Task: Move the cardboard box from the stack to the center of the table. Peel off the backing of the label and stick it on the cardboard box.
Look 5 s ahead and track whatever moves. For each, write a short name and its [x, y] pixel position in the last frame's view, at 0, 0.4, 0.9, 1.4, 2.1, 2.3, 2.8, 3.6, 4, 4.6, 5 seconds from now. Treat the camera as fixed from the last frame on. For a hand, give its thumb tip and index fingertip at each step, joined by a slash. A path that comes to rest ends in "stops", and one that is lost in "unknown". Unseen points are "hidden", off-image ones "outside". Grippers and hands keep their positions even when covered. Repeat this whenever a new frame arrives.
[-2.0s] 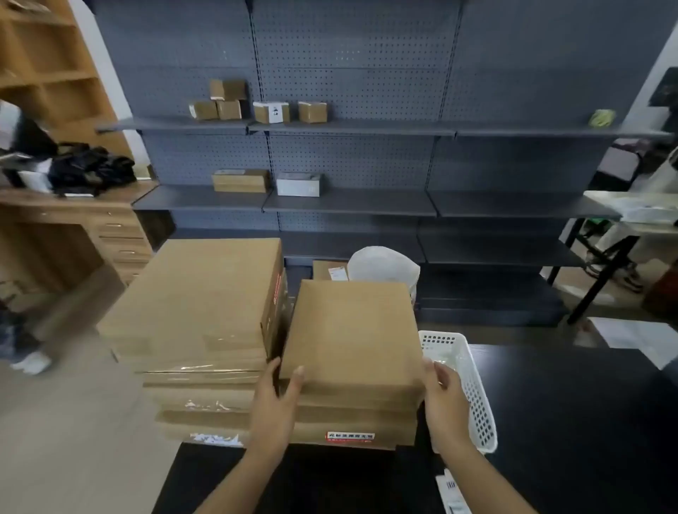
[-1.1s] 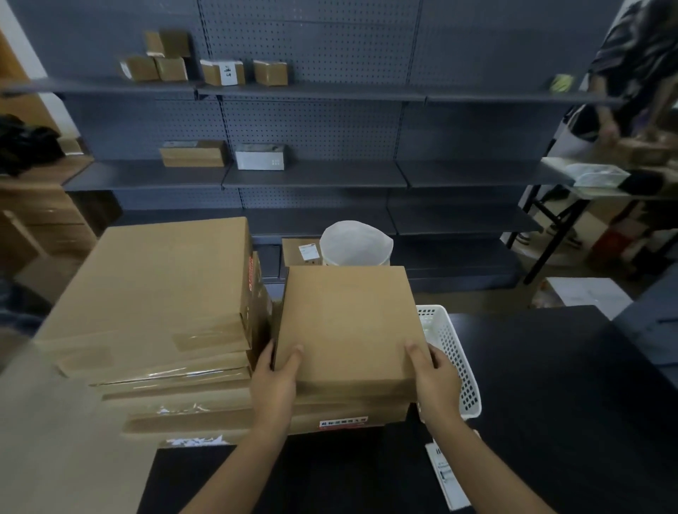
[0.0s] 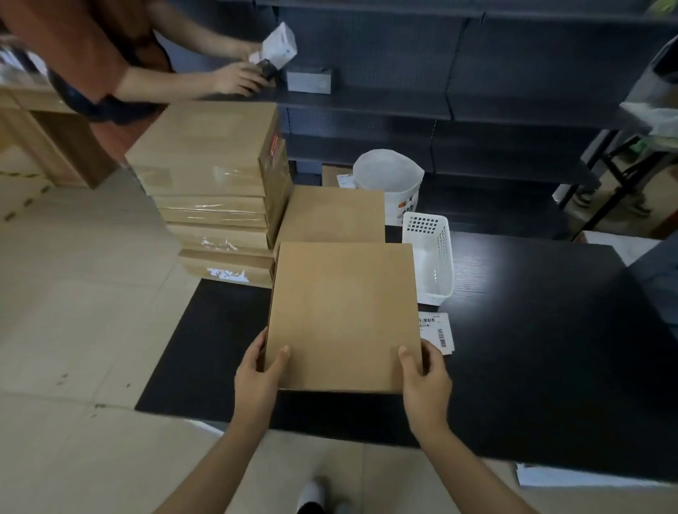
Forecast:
plain cardboard box: [344, 316] [328, 344] stops
white barcode shipping label: [435, 333] [435, 333] [435, 333] [435, 333] [426, 335] [428, 334] [429, 333] [339, 299] [297, 305] [296, 322] [298, 326]
left hand: [288, 346]/[271, 325] [277, 368]/[263, 352] [280, 368]/[266, 354] [277, 347]/[261, 334] [379, 340]/[368, 322] [375, 340]/[366, 325] [370, 341]/[365, 322] [353, 318]/[355, 301] [294, 314]/[301, 312] [294, 320]/[303, 315] [302, 322]/[312, 319]
right hand: [403, 346]/[413, 337] [381, 372]/[389, 365] [372, 375]/[384, 370] [431, 355]/[436, 358] [440, 345]/[452, 342] [446, 346]/[451, 344] [449, 335]/[451, 336] [356, 313]/[360, 313] [299, 311]/[296, 312] [300, 321]/[292, 320] [305, 327]/[300, 327]

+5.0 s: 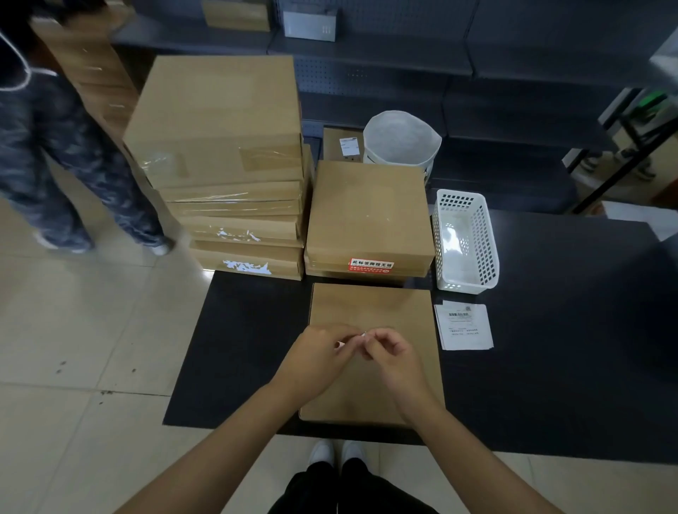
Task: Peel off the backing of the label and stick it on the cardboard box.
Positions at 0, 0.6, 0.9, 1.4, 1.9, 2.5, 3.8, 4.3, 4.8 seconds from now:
white barcode shipping label: [354, 339] [362, 319] [361, 325] [400, 261] [487, 204] [524, 211] [376, 337] stops
white label backing paper: hidden hidden hidden [406, 302] [461, 258] stops
left hand: [361, 337]/[371, 331] [334, 303]/[340, 306] [350, 313]/[357, 319] [369, 245]/[378, 251] [439, 210]/[454, 214] [463, 234]/[479, 233] [354, 324]/[344, 333] [354, 326]/[343, 335] [354, 345]/[344, 325]
right hand: [362, 339]/[358, 342] [386, 337]/[379, 338] [375, 318]/[373, 320] [427, 308]/[422, 310] [499, 257]/[487, 260] [507, 230]/[495, 244] [395, 334]/[399, 345] [394, 331]/[399, 342] [391, 338]/[398, 324]

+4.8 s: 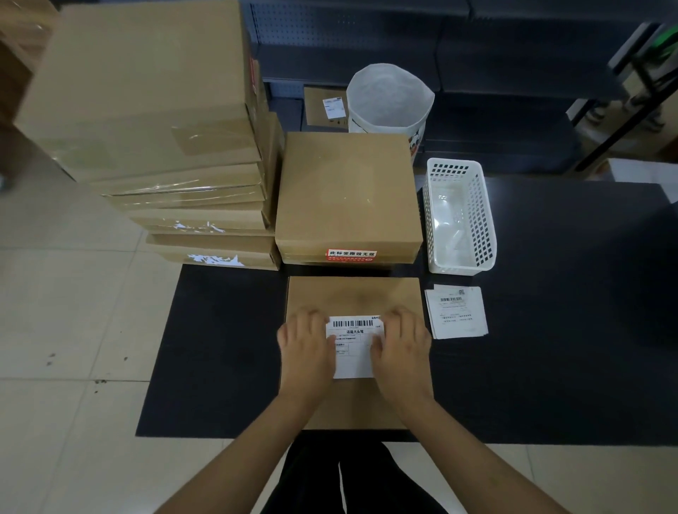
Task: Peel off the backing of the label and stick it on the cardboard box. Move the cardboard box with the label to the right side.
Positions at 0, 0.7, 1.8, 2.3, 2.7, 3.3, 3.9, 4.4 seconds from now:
left hand: [335, 345]/[323, 324] [348, 349]/[340, 321] [309, 335]/[299, 312] [339, 370]/[330, 338] [314, 371]/[307, 339] [339, 403]/[334, 361] [312, 399]/[295, 356] [303, 383]/[277, 358]
right hand: [375, 336]/[382, 320] [364, 341]/[383, 312] [383, 340]/[387, 311] [357, 362]/[357, 332] [378, 358]/[385, 329] [356, 390]/[349, 359] [386, 377]/[404, 344] [403, 371]/[413, 360]

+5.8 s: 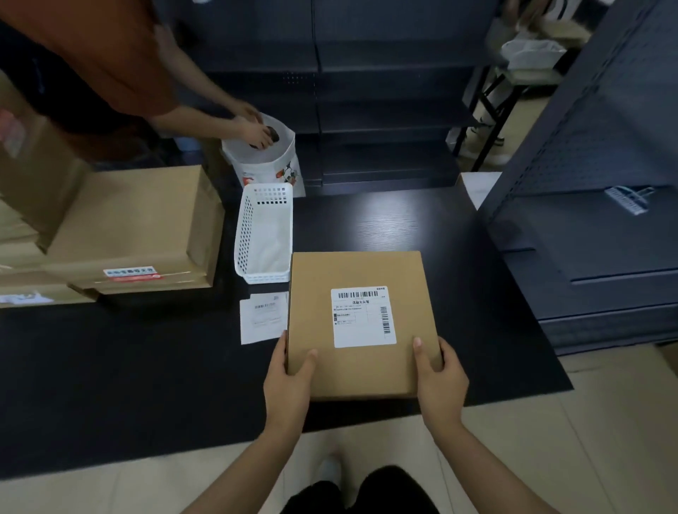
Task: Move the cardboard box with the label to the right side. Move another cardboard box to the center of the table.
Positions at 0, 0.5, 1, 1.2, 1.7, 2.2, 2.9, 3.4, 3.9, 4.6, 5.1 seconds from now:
plain cardboard box: [362, 322] [367, 221] [351, 207] [351, 208] [349, 211] stops
white barcode shipping label: [363, 316] [367, 216] [351, 203] [351, 204] [349, 206] stops
left hand: [313, 350]/[289, 326] [332, 236]/[308, 229] [321, 216]/[304, 211] [320, 216]/[301, 212] [319, 220]/[298, 221] [313, 224]/[294, 223] [313, 239]/[296, 234] [291, 266]/[281, 257] [180, 344]/[164, 327] [4, 414]/[18, 380] [42, 292]/[49, 266]
right hand: [418, 338]/[424, 336] [413, 225]/[419, 228] [387, 208]/[396, 213] [386, 208]/[396, 213] [386, 209]/[394, 214] [380, 211]/[389, 215] [385, 217]/[403, 221] [378, 255]/[388, 251] [293, 320]/[304, 307] [109, 393]/[115, 364] [133, 292]/[140, 273]

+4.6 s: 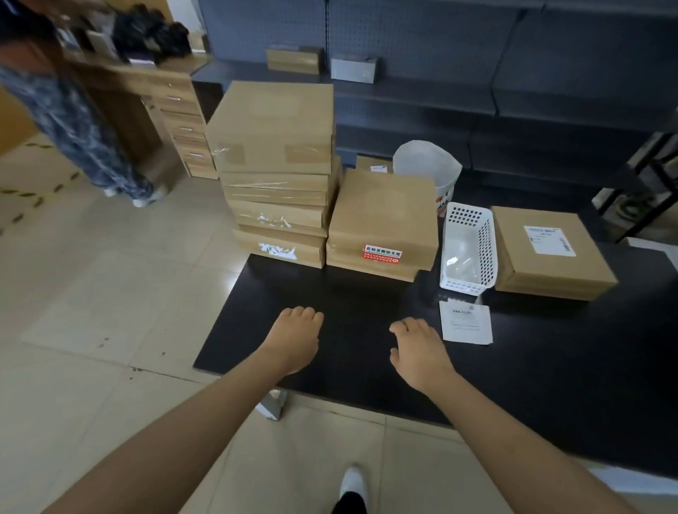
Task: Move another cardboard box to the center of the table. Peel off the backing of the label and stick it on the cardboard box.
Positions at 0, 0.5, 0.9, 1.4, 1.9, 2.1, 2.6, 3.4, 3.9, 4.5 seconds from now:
cardboard box with red and white sticker: [385, 217] [385, 217] [383, 218] [386, 222] [380, 257] [366, 294] [359, 326] stops
left hand: [319, 332]/[321, 311] [344, 250]/[346, 232] [337, 217]/[326, 218] [344, 218]/[334, 218] [326, 265]/[316, 259] [310, 306]/[300, 298] [307, 342]/[298, 334] [430, 301]/[431, 291] [448, 286]/[445, 282] [448, 279]/[445, 274]
right hand: [392, 342]/[390, 321] [404, 268]/[405, 255] [430, 218]/[446, 217] [429, 227]/[434, 233] [424, 279]/[431, 277] [411, 319]/[423, 317] [400, 356]/[412, 356] [476, 336]/[481, 324] [475, 330]/[489, 320] [493, 324]/[492, 324]

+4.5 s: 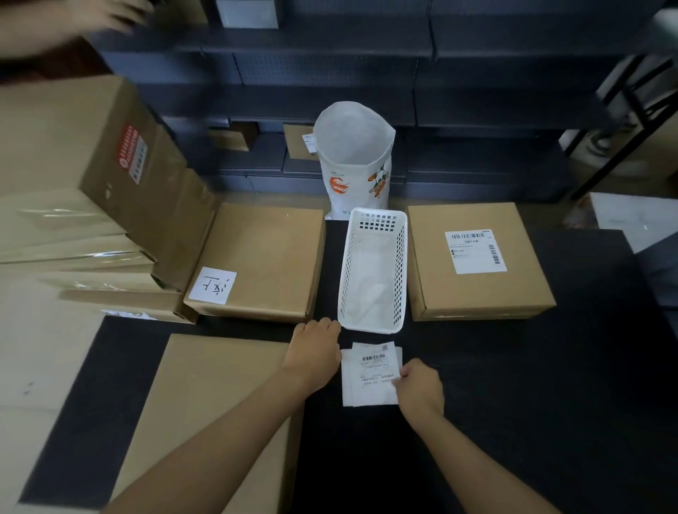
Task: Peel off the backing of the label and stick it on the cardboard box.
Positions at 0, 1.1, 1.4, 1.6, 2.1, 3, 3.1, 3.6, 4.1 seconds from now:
white printed label: [374, 373] [193, 347] [132, 375] [126, 382] [137, 387] [140, 403] [142, 402] [145, 400] [154, 403]
left hand: [336, 337]/[337, 324] [203, 366]/[217, 351] [141, 389]/[157, 369] [137, 395]/[149, 377] [133, 395]/[147, 384] [140, 412]/[154, 413] [140, 411]/[155, 413] [138, 406]/[155, 396] [139, 408]/[153, 397]
right hand: [403, 377]/[403, 376] [220, 354]/[222, 352] [148, 399]/[154, 390] [150, 397]/[153, 392] [139, 397]/[138, 397] [151, 405]/[145, 414] [146, 401]/[148, 410] [151, 404]/[143, 409] [154, 407]/[143, 413]

